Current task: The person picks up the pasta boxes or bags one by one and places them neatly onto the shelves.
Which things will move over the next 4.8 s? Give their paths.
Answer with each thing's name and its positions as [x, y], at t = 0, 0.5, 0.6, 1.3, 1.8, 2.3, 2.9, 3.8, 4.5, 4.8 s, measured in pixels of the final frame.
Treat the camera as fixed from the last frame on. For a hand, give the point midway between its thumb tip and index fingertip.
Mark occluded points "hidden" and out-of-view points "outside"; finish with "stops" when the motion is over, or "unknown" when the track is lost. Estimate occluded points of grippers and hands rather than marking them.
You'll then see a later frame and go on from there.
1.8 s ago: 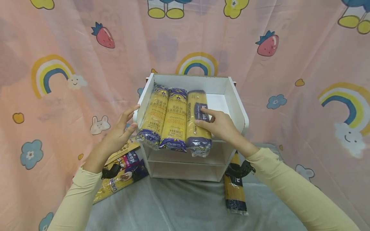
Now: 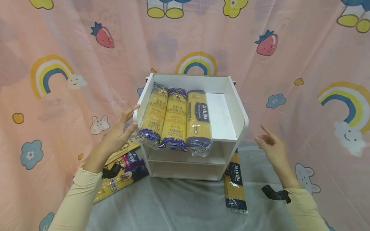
spaghetti bag with dark navy ends: [234, 182] [234, 182] [234, 182] [234, 182] [234, 181] [235, 182] [244, 174] [271, 133] [272, 113] [264, 106]
right hand: [263, 130] [248, 163] [246, 168] [239, 174] [238, 174] [240, 174] [250, 167] [278, 125] [277, 102] [269, 95]

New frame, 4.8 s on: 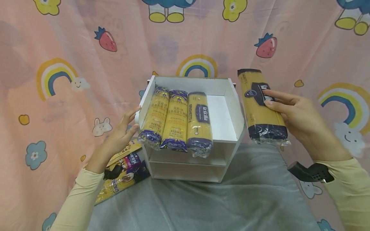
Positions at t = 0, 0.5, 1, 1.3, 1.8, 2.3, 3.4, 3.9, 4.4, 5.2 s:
spaghetti bag with dark navy ends: [261, 106] [247, 108] [238, 119] [234, 126] [229, 139] [228, 141] [224, 136] [222, 124] [221, 120] [222, 121]
right hand: [268, 96] [254, 98] [245, 109] [241, 117] [235, 129] [238, 134] [238, 153] [235, 140] [234, 136] [248, 121]

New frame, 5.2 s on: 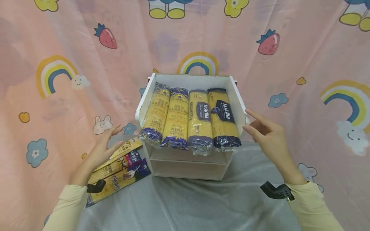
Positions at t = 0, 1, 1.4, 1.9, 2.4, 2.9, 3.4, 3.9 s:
pale yellow 100% wheat pasta bag: [118, 153] [117, 151] [117, 150] [117, 150] [117, 154] [117, 154] [112, 137] [109, 114]
left hand: [128, 132] [118, 154] [117, 154] [119, 153] [122, 155] [123, 153] [116, 138] [112, 114]

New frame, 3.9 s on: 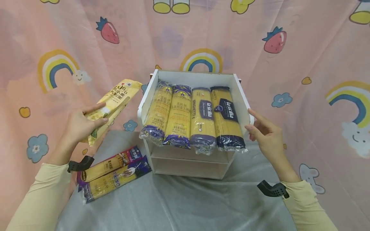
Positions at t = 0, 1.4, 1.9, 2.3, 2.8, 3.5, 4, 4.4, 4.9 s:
pale yellow 100% wheat pasta bag: [110, 111] [168, 104] [187, 128] [194, 148] [197, 169] [193, 178] [182, 169] [174, 165] [175, 165]
left hand: [113, 111] [163, 108] [178, 133] [183, 153] [187, 172] [185, 182] [181, 173] [179, 165] [184, 165]

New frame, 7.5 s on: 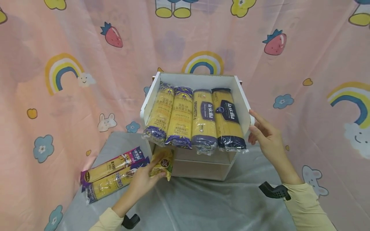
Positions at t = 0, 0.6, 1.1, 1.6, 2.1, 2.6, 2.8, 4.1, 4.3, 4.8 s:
purple and magenta pasta bag: [112, 166] [112, 166] [112, 166] [112, 166] [112, 165] [113, 164] [112, 165] [115, 144] [114, 138] [111, 124]
left hand: [171, 163] [167, 161] [148, 161] [127, 159] [117, 166] [116, 165] [116, 165] [119, 144] [118, 137] [114, 123]

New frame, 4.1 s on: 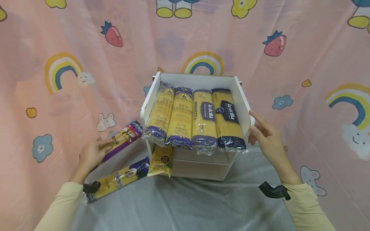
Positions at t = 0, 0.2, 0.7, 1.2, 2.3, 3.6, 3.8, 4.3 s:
purple and magenta pasta bag: [115, 144] [114, 138] [112, 124] [111, 112] [129, 98] [173, 123] [178, 129] [184, 145]
left hand: [119, 143] [118, 137] [114, 122] [110, 111] [125, 96] [163, 122] [166, 129] [171, 143]

